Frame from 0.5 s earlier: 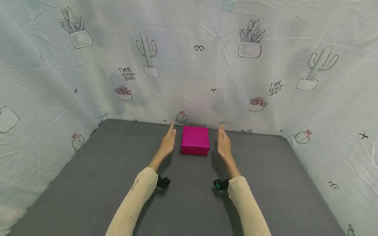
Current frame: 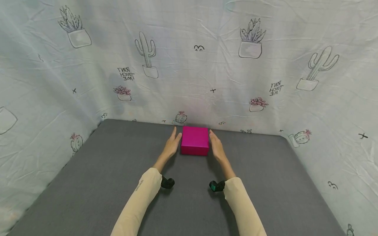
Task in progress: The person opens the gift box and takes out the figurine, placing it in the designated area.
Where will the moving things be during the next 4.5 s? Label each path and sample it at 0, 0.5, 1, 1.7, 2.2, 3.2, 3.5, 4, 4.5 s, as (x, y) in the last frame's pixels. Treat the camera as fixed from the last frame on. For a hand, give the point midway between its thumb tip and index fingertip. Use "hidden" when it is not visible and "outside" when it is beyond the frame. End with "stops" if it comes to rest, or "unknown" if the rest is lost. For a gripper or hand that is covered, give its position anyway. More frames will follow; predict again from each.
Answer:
magenta gift box lid: (195, 138) (195, 138) (196, 139) (196, 139) (196, 137) (200, 133) (204, 132) (210, 132) (217, 132)
left hand: (176, 130) (181, 138) (183, 142) (184, 141) (184, 139) (188, 134) (191, 134) (198, 134) (204, 134)
right hand: (209, 132) (204, 138) (204, 142) (204, 142) (204, 140) (209, 135) (213, 135) (220, 135) (227, 134)

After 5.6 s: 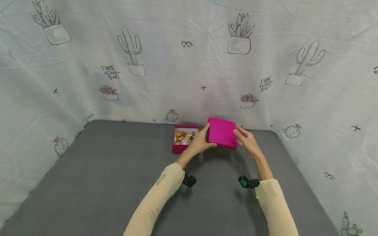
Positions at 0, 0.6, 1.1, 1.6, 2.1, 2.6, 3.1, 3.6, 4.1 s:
magenta gift box lid: (223, 133) (226, 136) (226, 137) (227, 137) (225, 136) (224, 137) (225, 140) (225, 142) (224, 145)
left hand: (212, 133) (215, 136) (216, 134) (214, 134) (212, 136) (211, 142) (212, 145) (212, 147) (212, 150)
right hand: (235, 129) (240, 130) (241, 134) (240, 137) (239, 139) (236, 143) (237, 147) (236, 148) (236, 150)

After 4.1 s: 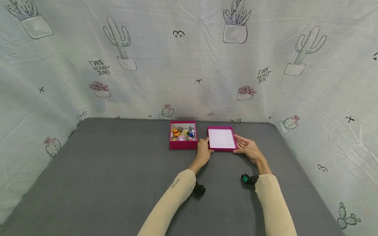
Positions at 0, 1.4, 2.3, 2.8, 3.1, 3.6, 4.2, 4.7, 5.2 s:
left hand: (210, 145) (210, 150) (200, 141) (177, 134) (175, 134) (176, 134) (179, 134) stops
right hand: (234, 144) (234, 147) (233, 137) (203, 138) (197, 141) (192, 139) (193, 138) unknown

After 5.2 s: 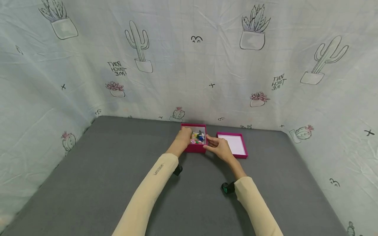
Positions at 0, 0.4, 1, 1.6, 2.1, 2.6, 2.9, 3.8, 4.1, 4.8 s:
pink pig figurine in blue: (193, 141) (193, 140) (195, 138) (195, 138) (193, 137) (191, 135) (190, 133) (187, 133) (185, 134) (178, 133)
left hand: (188, 140) (190, 141) (193, 139) (195, 139) (193, 140) (191, 136) (190, 134) (188, 134) (185, 134) (178, 133)

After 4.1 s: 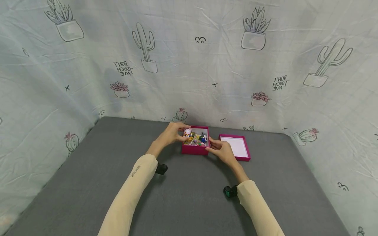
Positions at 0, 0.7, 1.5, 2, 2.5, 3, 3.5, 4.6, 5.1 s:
pink pig figurine in blue: (188, 133) (181, 132) (171, 131) (163, 131) (158, 132) (153, 135) (154, 135) (163, 136) (167, 138)
left hand: (188, 133) (181, 132) (170, 132) (163, 132) (156, 134) (151, 136) (153, 136) (162, 137) (166, 139)

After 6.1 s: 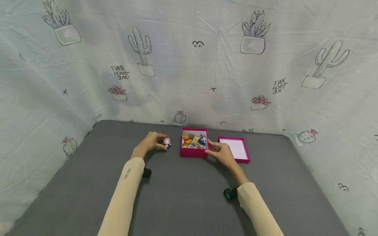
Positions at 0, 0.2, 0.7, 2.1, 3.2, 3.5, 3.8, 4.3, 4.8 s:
left hand: (165, 143) (164, 141) (164, 133) (183, 121) (204, 132) (204, 135) (204, 137) stops

